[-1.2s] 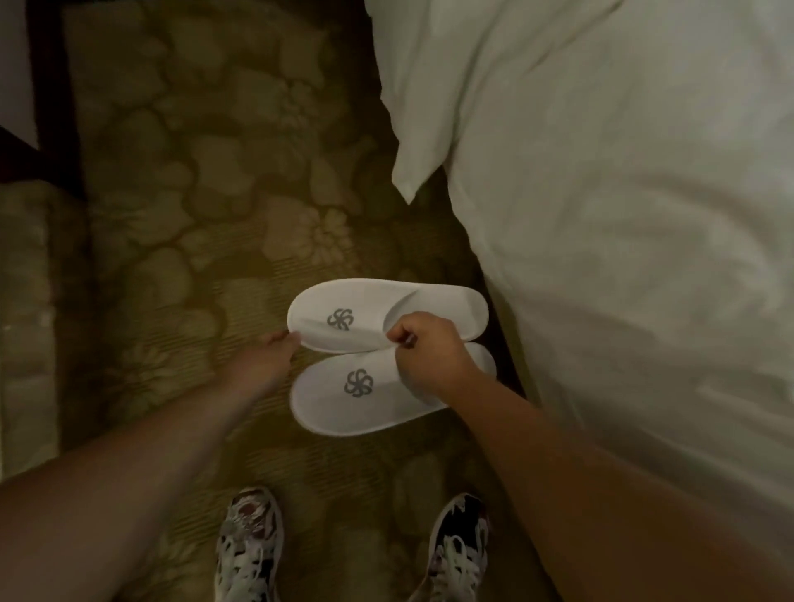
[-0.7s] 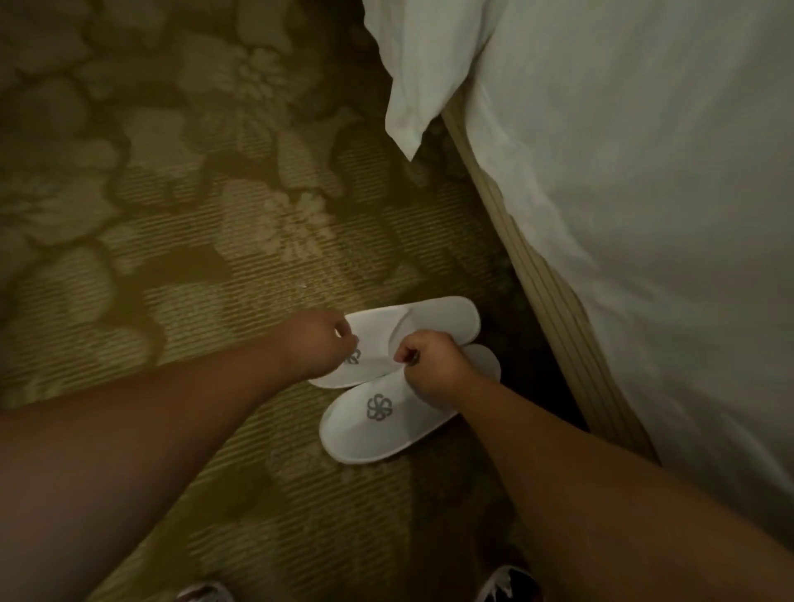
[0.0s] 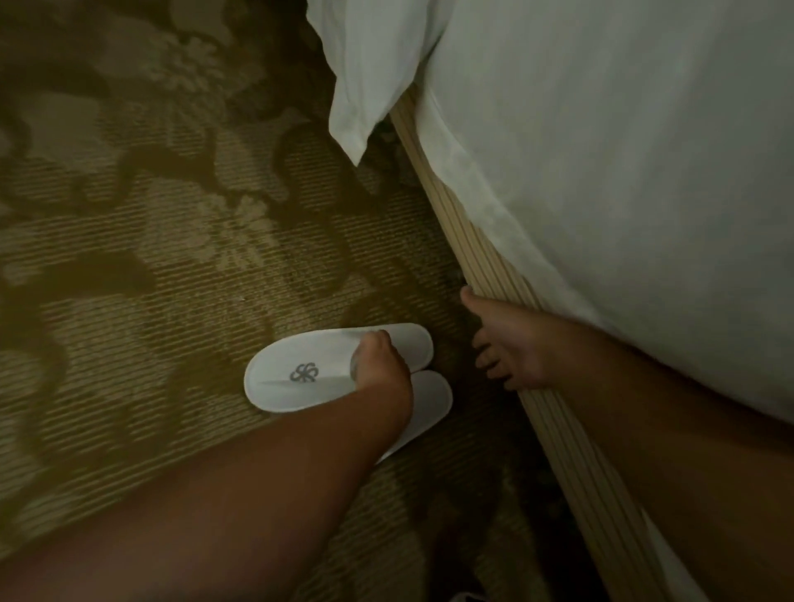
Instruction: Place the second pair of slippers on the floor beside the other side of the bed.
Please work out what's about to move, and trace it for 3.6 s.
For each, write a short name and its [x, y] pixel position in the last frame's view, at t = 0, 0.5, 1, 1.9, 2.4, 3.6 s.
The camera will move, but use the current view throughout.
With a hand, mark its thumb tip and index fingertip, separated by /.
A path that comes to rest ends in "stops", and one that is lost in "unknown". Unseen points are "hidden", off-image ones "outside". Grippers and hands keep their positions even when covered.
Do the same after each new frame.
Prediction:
pair of white slippers: [351, 396] [359, 385] [365, 389] [378, 397] stops
left hand: [383, 389]/[372, 383] [408, 368]/[405, 353] [404, 369]/[405, 340] [410, 387]/[407, 359] [411, 390]/[413, 356] [411, 382]/[407, 355]
right hand: [455, 287]/[473, 345] [441, 302]/[463, 346] [443, 310]/[453, 337] [429, 282]/[448, 305] [423, 281]/[440, 303] [440, 311]/[452, 327]

